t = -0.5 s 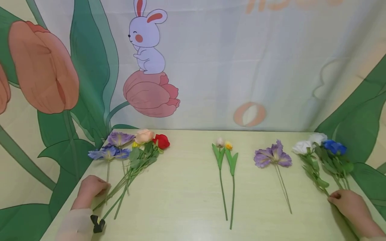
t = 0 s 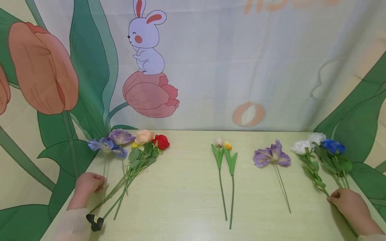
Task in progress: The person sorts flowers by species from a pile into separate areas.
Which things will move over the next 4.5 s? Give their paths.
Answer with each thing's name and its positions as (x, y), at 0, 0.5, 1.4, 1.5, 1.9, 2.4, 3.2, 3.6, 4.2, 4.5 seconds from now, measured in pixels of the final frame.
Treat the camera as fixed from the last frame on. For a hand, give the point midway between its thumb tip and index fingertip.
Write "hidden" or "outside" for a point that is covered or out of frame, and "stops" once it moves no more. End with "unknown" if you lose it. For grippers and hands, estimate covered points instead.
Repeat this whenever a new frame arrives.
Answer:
blue iris: (107, 153) (99, 135) (174, 110) (182, 111) (201, 116) (209, 120) (259, 133) (272, 148) (273, 162) (272, 163)
left hand: (112, 176) (110, 162) (178, 142) (186, 143) (201, 147) (208, 150) (148, 156) (128, 162) (127, 169) (129, 169)

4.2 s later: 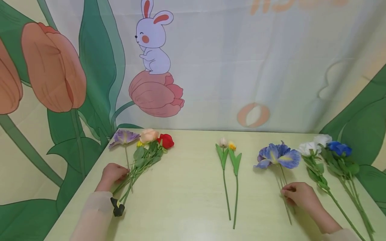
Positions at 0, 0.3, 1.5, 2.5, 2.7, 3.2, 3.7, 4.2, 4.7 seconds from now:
purple iris: (125, 144) (125, 144) (176, 100) (256, 126) (276, 134) (280, 150) stops
peach rose: (141, 157) (141, 157) (141, 157) (141, 157) (141, 157) (141, 157) (141, 157) (142, 155) (139, 149)
left hand: (132, 167) (134, 167) (175, 146) (180, 159) (154, 157) (127, 164) (131, 173) (131, 172) (128, 168)
right hand: (274, 185) (273, 186) (248, 146) (255, 157) (274, 164) (284, 177) (281, 181) (282, 179) (285, 179)

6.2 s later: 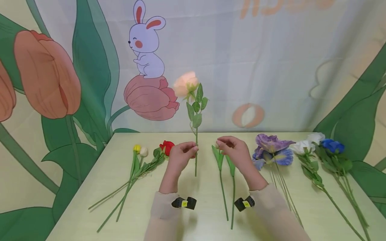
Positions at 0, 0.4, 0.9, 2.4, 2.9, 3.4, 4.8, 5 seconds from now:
peach rose: (195, 112) (210, 116) (227, 112) (324, 154) (321, 157) (319, 160) stops
red rose: (151, 163) (151, 163) (151, 163) (151, 163) (150, 157) (142, 137) (205, 112) (205, 113)
left hand: (197, 145) (207, 149) (187, 151) (126, 182) (125, 178) (124, 167) (204, 152) (205, 152)
right hand: (216, 139) (207, 142) (236, 137) (329, 178) unknown

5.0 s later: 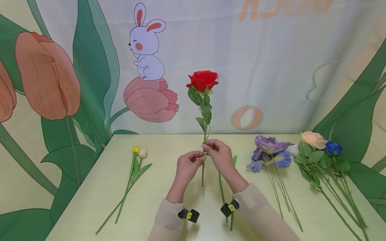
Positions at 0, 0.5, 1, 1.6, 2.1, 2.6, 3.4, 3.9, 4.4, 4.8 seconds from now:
red rose: (205, 114) (253, 100) (328, 124) (340, 144) hidden hidden (332, 158) stops
yellow tulip: (130, 179) (130, 179) (130, 179) (130, 179) (130, 179) (130, 177) (121, 158) (159, 129) (193, 125) (208, 127)
left hand: (204, 153) (173, 156) (123, 170) (127, 183) (132, 185) (131, 184) (127, 166) (160, 145) (192, 143) (207, 145)
right hand: (203, 143) (249, 132) (323, 152) (337, 169) unknown

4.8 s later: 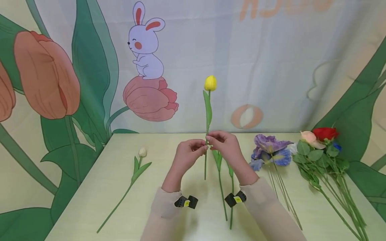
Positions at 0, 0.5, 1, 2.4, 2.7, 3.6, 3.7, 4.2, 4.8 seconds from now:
yellow tulip: (207, 126) (216, 130) (232, 165) (229, 179) stops
white tulip: (131, 183) (131, 183) (131, 183) (128, 180) (129, 175) (195, 146) (199, 145) (205, 145) (219, 169)
left hand: (206, 144) (201, 147) (147, 169) (130, 183) (133, 175) (194, 151) (198, 151) (203, 148) (172, 160)
right hand: (206, 135) (214, 138) (228, 164) (229, 171) (239, 161) (203, 150) (201, 149) (205, 146) (215, 166)

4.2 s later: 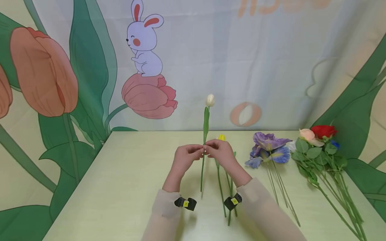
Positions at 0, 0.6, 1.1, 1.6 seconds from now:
white tulip: (204, 143) (218, 167) (215, 175) (212, 175)
left hand: (202, 146) (171, 158) (155, 164) (156, 165)
right hand: (204, 144) (214, 163) (212, 170) (210, 174)

